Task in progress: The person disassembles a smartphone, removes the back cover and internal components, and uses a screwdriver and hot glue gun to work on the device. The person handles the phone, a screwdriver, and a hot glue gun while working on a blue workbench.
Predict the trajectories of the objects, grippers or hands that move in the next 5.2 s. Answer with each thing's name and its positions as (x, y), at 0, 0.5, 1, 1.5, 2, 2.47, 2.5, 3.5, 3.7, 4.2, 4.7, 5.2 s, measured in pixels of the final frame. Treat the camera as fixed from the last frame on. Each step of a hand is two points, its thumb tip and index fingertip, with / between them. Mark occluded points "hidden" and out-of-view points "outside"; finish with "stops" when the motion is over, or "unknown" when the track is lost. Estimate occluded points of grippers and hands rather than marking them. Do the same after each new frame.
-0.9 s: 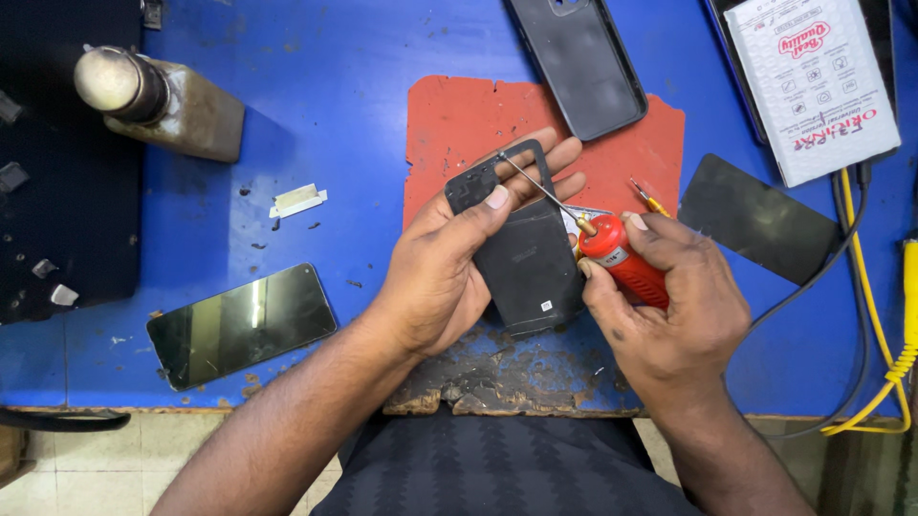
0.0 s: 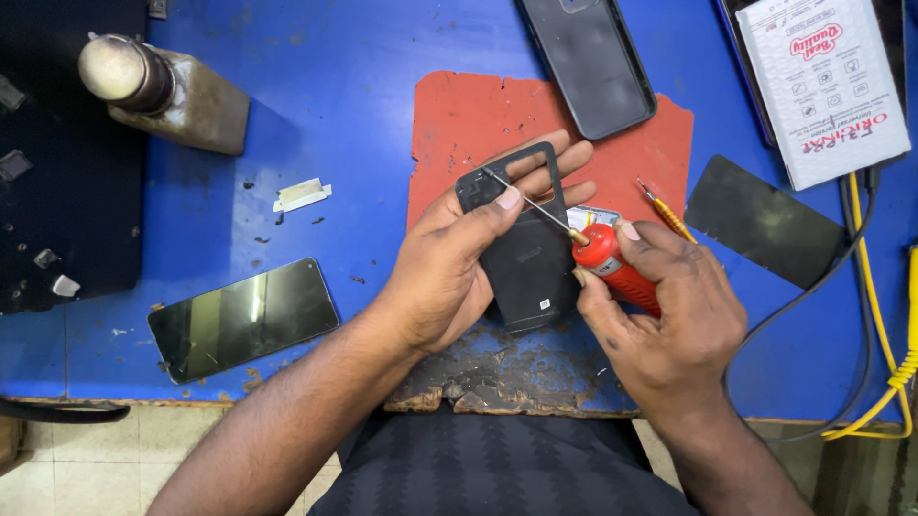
black phone back cover: (522, 241) (518, 243) (518, 247) (515, 257) (518, 266) (514, 268) (514, 268) (514, 261) (508, 257) (475, 215) (439, 173) (387, 155)
red rotary tool with thin metal rod: (620, 269) (615, 269) (615, 271) (609, 273) (612, 272) (608, 277) (609, 277) (642, 269) (658, 267) (665, 290) (564, 295) (611, 318)
left hand: (515, 191)/(560, 138) (519, 205)/(560, 141) (514, 227)/(563, 150) (507, 244)/(562, 160) (506, 253)/(570, 164) (503, 252)/(568, 167) (503, 252)/(568, 167) (505, 241)/(562, 157) (499, 236)/(553, 155) (458, 177)/(501, 99) (486, 266)/(499, 146) (463, 278)/(428, 128)
right hand: (588, 269)/(631, 238) (584, 271)/(626, 240) (583, 273)/(624, 239) (575, 277)/(616, 253) (582, 273)/(618, 243) (580, 277)/(616, 250) (580, 278)/(615, 249) (610, 265)/(656, 235) (620, 262)/(673, 232) (647, 297)/(680, 244) (571, 295)/(568, 240) (581, 320)/(622, 297)

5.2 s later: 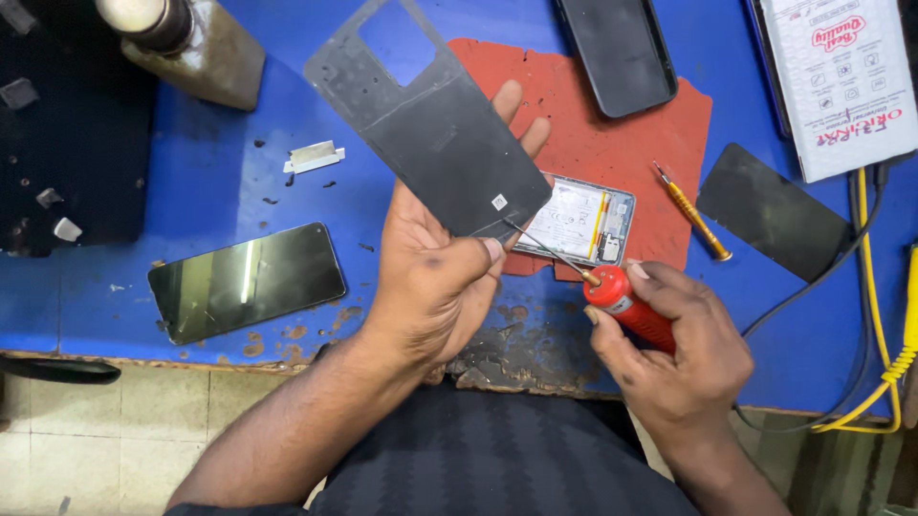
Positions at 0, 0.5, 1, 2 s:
red rotary tool with thin metal rod: (630, 305) (615, 310) (611, 312) (604, 319)
right hand: (598, 306)/(644, 285) (583, 313)/(628, 290) (583, 315)/(629, 291) (579, 324)/(619, 294)

